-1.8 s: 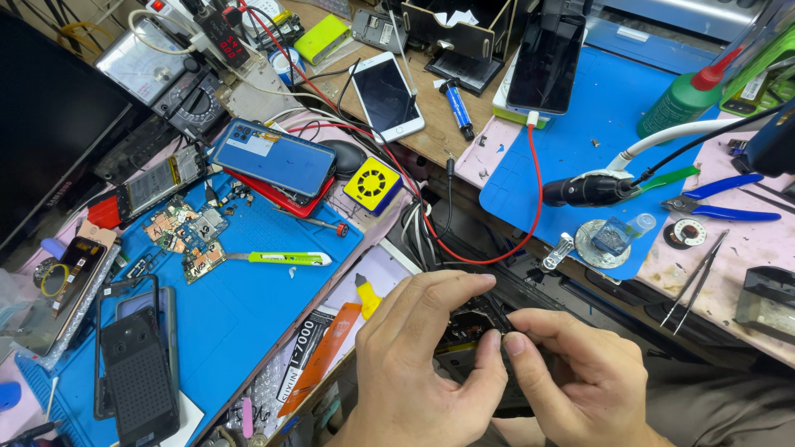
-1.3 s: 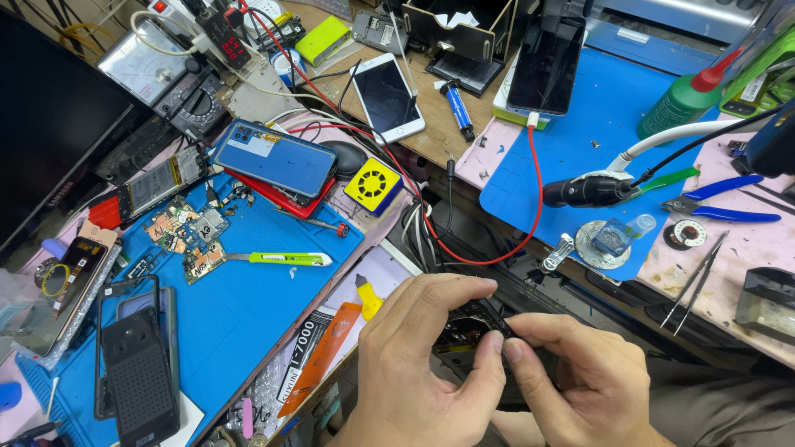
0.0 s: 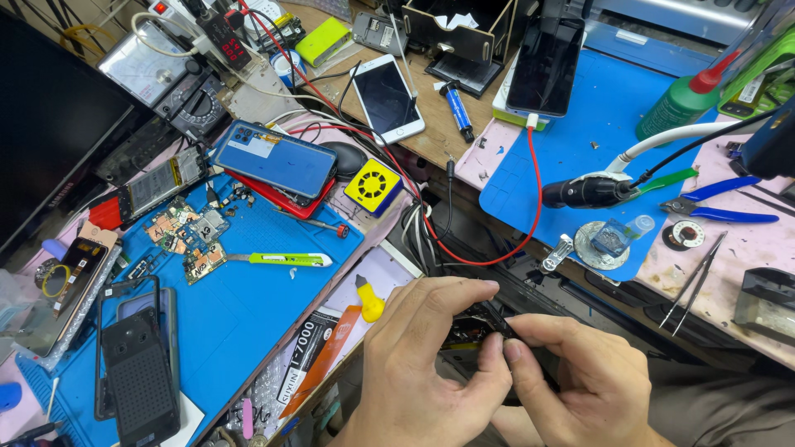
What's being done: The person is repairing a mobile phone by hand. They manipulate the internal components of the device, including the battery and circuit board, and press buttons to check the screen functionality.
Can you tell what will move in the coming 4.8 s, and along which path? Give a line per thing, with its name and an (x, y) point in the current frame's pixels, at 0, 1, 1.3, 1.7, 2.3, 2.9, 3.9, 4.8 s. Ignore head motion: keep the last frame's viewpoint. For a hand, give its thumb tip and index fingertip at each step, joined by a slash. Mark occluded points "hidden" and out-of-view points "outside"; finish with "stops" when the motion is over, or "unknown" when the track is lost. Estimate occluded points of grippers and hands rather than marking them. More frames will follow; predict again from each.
black smartphone with exposed battery: (493, 325) (497, 323) (471, 300) (517, 293) (532, 288) (524, 291) (538, 292) (542, 291)
left hand: (494, 342)/(485, 286) (477, 339)/(470, 279) (458, 322)/(439, 264) (462, 338)/(429, 255) (466, 323)/(441, 251) (463, 352)/(464, 347) (541, 366)/(539, 331) (539, 367)/(535, 332)
right hand: (510, 343)/(517, 323) (533, 283)/(521, 269) (469, 391)/(480, 271) (561, 330)/(505, 241) (538, 357)/(540, 245) (524, 355)/(523, 260) (519, 345)/(551, 273) (521, 335)/(542, 280)

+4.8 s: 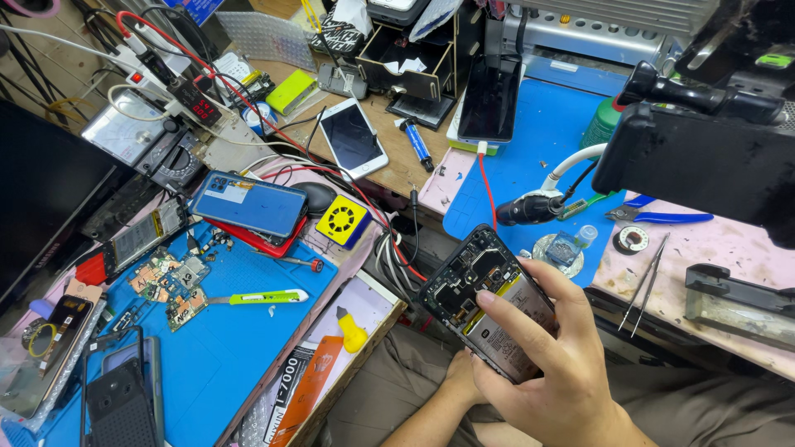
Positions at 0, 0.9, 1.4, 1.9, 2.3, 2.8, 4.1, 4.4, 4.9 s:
black smartphone with exposed battery: (491, 307) (488, 304) (499, 315) (480, 305) (484, 304) (487, 299) (505, 314) (494, 296) (474, 330)
left hand: (522, 383)/(516, 348) (522, 379)/(515, 344) (501, 376)/(507, 343) (510, 376)/(506, 373) (518, 378)/(508, 359) (519, 380)/(515, 349) (501, 371)/(509, 359) (500, 372)/(500, 365) (432, 342)/(430, 306)
right hand: (480, 351)/(486, 297) (477, 349)/(483, 304) (547, 347)/(467, 267) (482, 361)/(474, 278) (480, 364)/(479, 285) (480, 357)/(480, 283) (550, 347)/(473, 270) (489, 355)/(489, 273) (483, 398)/(459, 314)

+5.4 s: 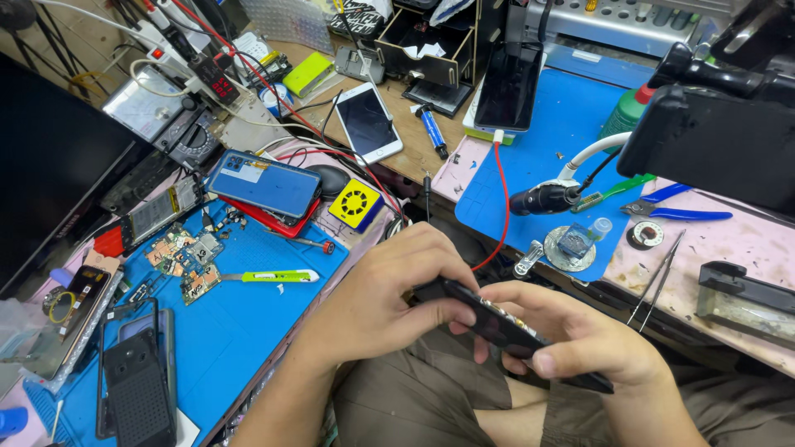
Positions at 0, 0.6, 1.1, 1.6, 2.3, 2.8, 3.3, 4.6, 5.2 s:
black smartphone with exposed battery: (509, 333) (507, 334) (509, 332) (509, 329) (512, 313) (479, 308) (489, 322) (546, 327) (543, 330)
left hand: (463, 317)/(467, 291) (448, 338)/(461, 320) (431, 327)/(450, 313) (423, 336)/(414, 314) (435, 331)/(423, 301) (411, 285)/(410, 261) (390, 266)/(391, 240) (494, 358)/(495, 352) (494, 358)/(495, 353)
right hand: (543, 368)/(477, 300) (513, 406)/(490, 322) (498, 396)/(496, 345) (502, 375)/(501, 340) (499, 362)/(505, 318) (460, 384)/(478, 309) (508, 312)/(486, 272) (556, 302)/(484, 277) (555, 304)/(486, 274)

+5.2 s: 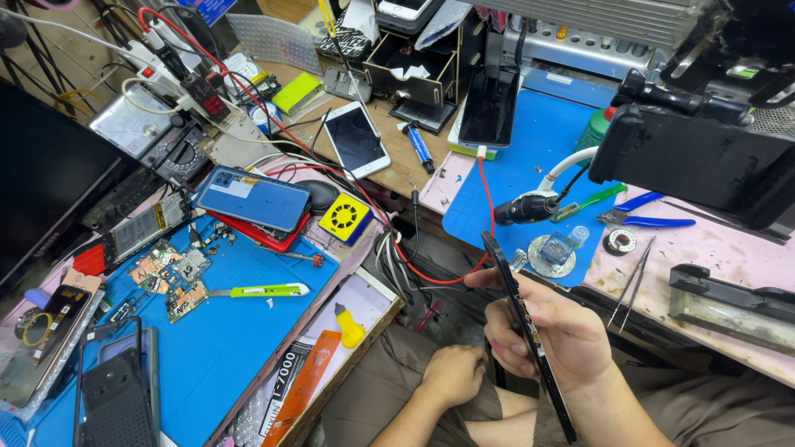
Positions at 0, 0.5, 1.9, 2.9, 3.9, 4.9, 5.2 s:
black smartphone with exposed battery: (528, 333) (529, 340) (526, 331) (546, 327) (486, 334) (404, 351) (370, 348)
left hand: (483, 368)/(483, 364) (482, 368)/(484, 363) (483, 369)/(486, 363) (481, 368)/(484, 363) (266, 321)/(231, 297) (275, 329)/(229, 305) (278, 333)/(231, 309)
right hand: (538, 307)/(473, 280) (539, 315)/(474, 283) (538, 309)/(476, 278) (567, 305)/(464, 282) (476, 296)/(411, 336) (393, 314)/(328, 356) (358, 325)/(298, 352)

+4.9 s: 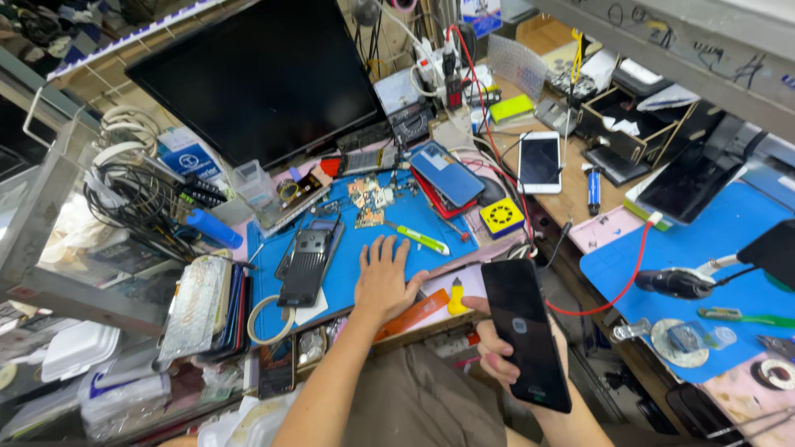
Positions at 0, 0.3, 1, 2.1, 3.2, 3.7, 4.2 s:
black smartphone with exposed battery: (525, 334) (498, 318) (457, 259) (457, 291) (473, 291) (463, 293) (457, 296)
left hand: (425, 276)/(404, 243) (425, 279)/(404, 247) (416, 273)/(404, 243) (398, 258)/(394, 243) stops
right hand: (530, 302)/(467, 304) (498, 297)/(445, 291) (430, 285)/(411, 255) (459, 268)/(428, 259) (487, 283)/(484, 257) (478, 288)/(473, 266) (472, 282)/(460, 260)

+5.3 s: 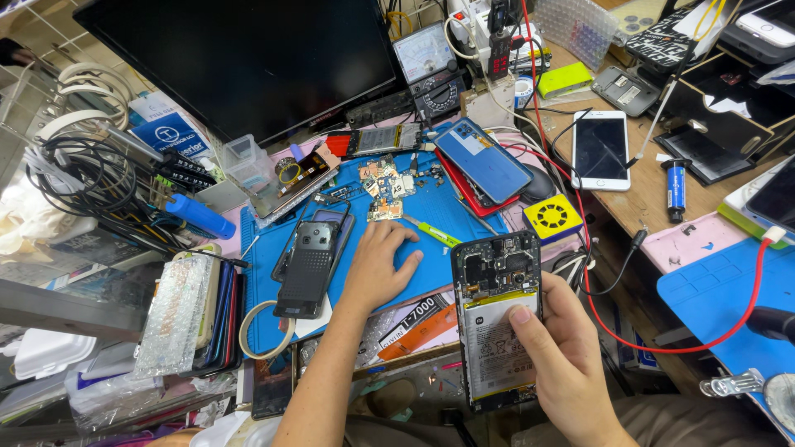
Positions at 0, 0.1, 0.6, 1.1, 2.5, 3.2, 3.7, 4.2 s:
black smartphone with exposed battery: (499, 322) (499, 321) (534, 323) (527, 335) (548, 329) (548, 329) (533, 322) (531, 373)
left hand: (419, 257)/(414, 242) (418, 257)/(414, 242) (419, 258)/(413, 243) (419, 257)/(413, 242) (418, 257)/(413, 241) (417, 257)/(412, 242) (413, 254)/(408, 243) (403, 290)/(406, 283)
right hand: (520, 311)/(509, 276) (518, 311)/(510, 277) (530, 292)/(473, 298) (524, 302)/(469, 293) (542, 294)/(483, 298) (548, 288)/(482, 303) (521, 287)/(467, 303) (520, 324)/(439, 350)

